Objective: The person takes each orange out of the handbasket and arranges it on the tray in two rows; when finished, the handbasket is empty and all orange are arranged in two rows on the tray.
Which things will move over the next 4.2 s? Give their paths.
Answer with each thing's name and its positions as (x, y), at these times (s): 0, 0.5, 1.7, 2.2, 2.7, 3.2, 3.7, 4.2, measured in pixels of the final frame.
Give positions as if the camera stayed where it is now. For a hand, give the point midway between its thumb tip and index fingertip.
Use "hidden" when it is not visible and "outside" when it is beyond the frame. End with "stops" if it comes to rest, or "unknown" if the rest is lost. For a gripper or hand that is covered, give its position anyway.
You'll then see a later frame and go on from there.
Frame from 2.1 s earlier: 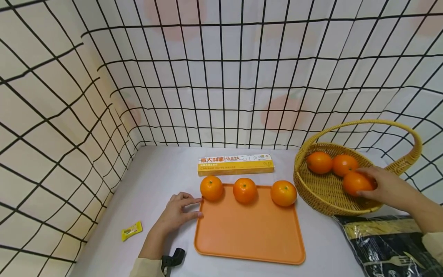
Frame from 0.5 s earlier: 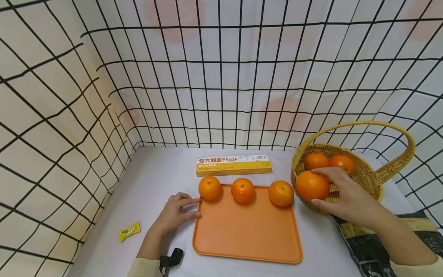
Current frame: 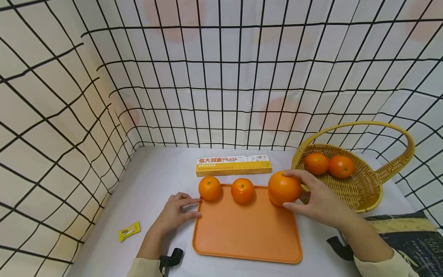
orange: (284, 187) (258, 195) (216, 225) (210, 235) (204, 237) stops
right hand: (286, 189) (258, 195) (219, 219) (211, 231) (208, 233) (208, 233) (208, 233) (222, 220)

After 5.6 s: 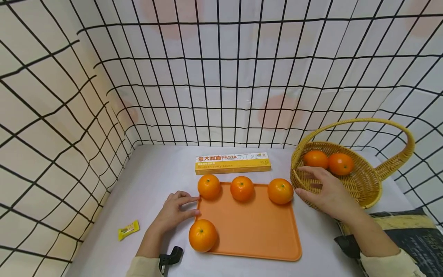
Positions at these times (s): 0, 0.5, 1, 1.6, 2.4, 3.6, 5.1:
right hand: (299, 179) (315, 170) (322, 163) (318, 163) (317, 160) (314, 161) (314, 161)

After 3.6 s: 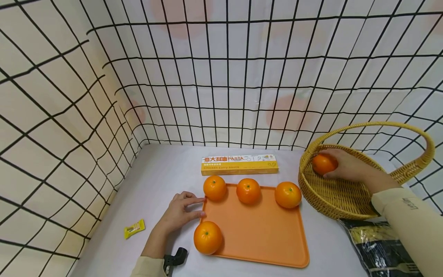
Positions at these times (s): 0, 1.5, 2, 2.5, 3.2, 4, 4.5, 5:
orange: (324, 164) (325, 166) (323, 168) (324, 170) (325, 175) (310, 187) (297, 198) (276, 207)
right hand: (323, 164) (324, 165) (321, 166) (323, 169) (323, 174) (309, 185) (296, 196) (278, 205)

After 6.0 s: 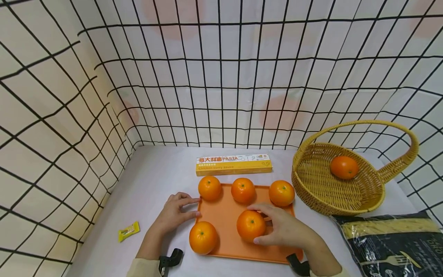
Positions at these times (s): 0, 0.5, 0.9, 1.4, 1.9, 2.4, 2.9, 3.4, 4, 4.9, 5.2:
orange: (251, 225) (245, 237) (243, 241) stops
right hand: (252, 223) (246, 234) (244, 238) (246, 238) (248, 234) (260, 222) (287, 201) (319, 189) (345, 175) (346, 169) (345, 168)

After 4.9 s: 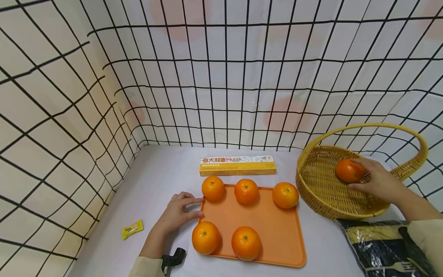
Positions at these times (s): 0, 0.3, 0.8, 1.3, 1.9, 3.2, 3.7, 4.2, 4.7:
orange: (350, 171) (350, 170) (349, 170) (349, 170) (345, 170) (349, 170) (346, 170) (342, 174) (334, 184)
right hand: (351, 173) (351, 171) (348, 170) (349, 169) (350, 170) (349, 168) (350, 169) (343, 172) (335, 182)

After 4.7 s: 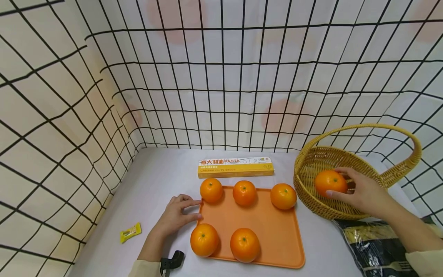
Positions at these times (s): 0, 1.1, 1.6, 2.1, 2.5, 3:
orange: (330, 184) (300, 216) (296, 233) (294, 246) stops
right hand: (332, 182) (299, 213) (294, 229) (292, 242) stops

